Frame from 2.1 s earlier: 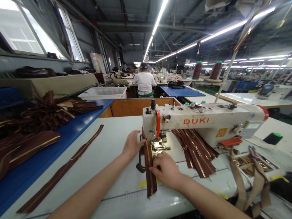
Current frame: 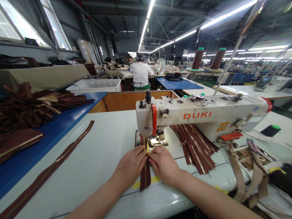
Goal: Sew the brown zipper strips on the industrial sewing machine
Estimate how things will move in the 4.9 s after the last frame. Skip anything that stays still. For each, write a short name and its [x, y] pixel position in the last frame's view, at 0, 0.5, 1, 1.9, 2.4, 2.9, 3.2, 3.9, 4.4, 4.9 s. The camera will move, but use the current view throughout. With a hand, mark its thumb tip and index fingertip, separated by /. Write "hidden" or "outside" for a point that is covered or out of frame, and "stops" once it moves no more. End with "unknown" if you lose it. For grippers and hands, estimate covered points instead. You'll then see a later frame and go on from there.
brown zipper strip: [145, 152] [146, 147] [146, 148] [149, 146] stops
left hand: [145, 156]/[148, 151] [147, 154]/[150, 150] [147, 154]/[150, 149] [151, 154]/[153, 149] [152, 152]/[153, 147] [151, 162]/[154, 153] [151, 164]/[154, 155] [151, 156]/[153, 150] [151, 157]/[153, 150] [150, 178]/[156, 170]
right hand: [150, 158]/[147, 159] [157, 138]/[154, 140] [146, 139]/[147, 138] [148, 137]/[145, 134] [149, 136]/[146, 134] unknown

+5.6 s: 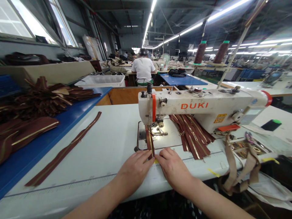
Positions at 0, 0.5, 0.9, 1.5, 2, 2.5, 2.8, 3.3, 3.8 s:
brown zipper strip: [149, 136] [150, 136] [149, 135] [149, 134] [149, 134] [149, 130] [149, 129] [149, 131] [148, 128]
left hand: [148, 163]/[155, 160] [150, 163]/[156, 158] [152, 163]/[157, 158] [151, 164]/[157, 158] [151, 163]/[157, 157] [152, 148]/[155, 145] [151, 146]/[154, 142] [149, 151]/[151, 143] [148, 140]/[150, 137]
right hand: [159, 162]/[154, 159] [160, 167]/[156, 163] [160, 148]/[156, 149] [154, 146]/[156, 149] [154, 148]/[156, 150] [153, 139]/[154, 141] [153, 141]/[153, 141] [154, 145]/[155, 146] [153, 139]/[153, 141]

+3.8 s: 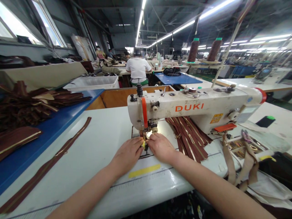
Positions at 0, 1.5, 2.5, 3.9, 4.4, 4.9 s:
brown zipper strip: [142, 133] [128, 144] [82, 181] [93, 174] stops
left hand: [142, 147]/[146, 142] [128, 157]/[136, 155] [80, 174]/[77, 184] [136, 153]/[141, 155] [135, 155]/[144, 152] [137, 155]/[144, 153]
right hand: [148, 145]/[149, 146] [149, 156]/[148, 159] [133, 155]/[133, 156] [147, 147]/[146, 151] stops

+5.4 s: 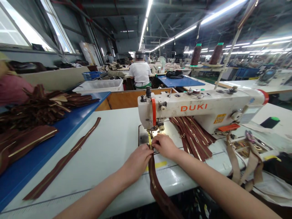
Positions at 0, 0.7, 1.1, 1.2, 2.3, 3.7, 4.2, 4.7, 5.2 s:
brown zipper strip: [154, 184] [153, 180] [155, 177] [155, 177] [156, 177] [156, 174] [161, 180] stops
left hand: [151, 154]/[155, 157] [150, 157]/[155, 152] [151, 150]/[155, 146] [151, 149]/[155, 145] [151, 146]/[155, 142] [151, 153]/[155, 147] [160, 187]/[165, 175] [158, 179]/[164, 168] [160, 177]/[165, 170]
right hand: [154, 144]/[152, 146] [156, 142]/[153, 144] [157, 147]/[155, 148] [157, 147]/[155, 149] [155, 147]/[154, 147] [159, 150]/[156, 151] [164, 163]/[161, 169] [163, 163]/[160, 168] [161, 164]/[159, 167]

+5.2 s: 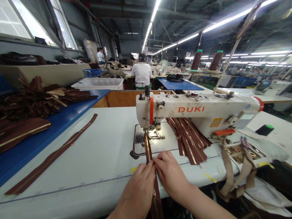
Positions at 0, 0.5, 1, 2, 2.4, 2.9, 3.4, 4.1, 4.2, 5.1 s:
brown zipper strip: [155, 182] [154, 185] [154, 181] [154, 179] [154, 178] [154, 175] [153, 167] [148, 151] [149, 150] [126, 173]
left hand: [152, 178]/[159, 171] [151, 176]/[158, 177] [149, 162]/[154, 163] [149, 162]/[154, 162] [149, 163]/[154, 163] [148, 164]/[154, 161] [148, 156]/[153, 152] [146, 147]/[150, 143] [146, 147]/[150, 143] [107, 212]/[130, 190]
right hand: [155, 164]/[152, 167] [156, 169]/[153, 167] [157, 167]/[154, 165] [156, 167]/[154, 166] [156, 168]/[154, 165] [155, 167]/[155, 168] [154, 159]/[154, 160] [151, 144]/[150, 143] [152, 144]/[150, 142] [139, 160]/[133, 153]

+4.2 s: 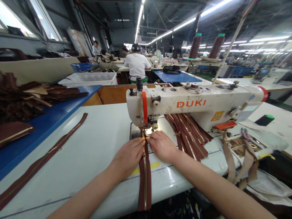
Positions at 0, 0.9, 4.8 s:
brown zipper strip: [145, 155] [129, 174] [26, 170]
left hand: [143, 148]/[147, 142] outside/[126, 198] [135, 195]/[145, 186]
right hand: [149, 143]/[147, 142] [136, 163]/[129, 155] [143, 217]/outside

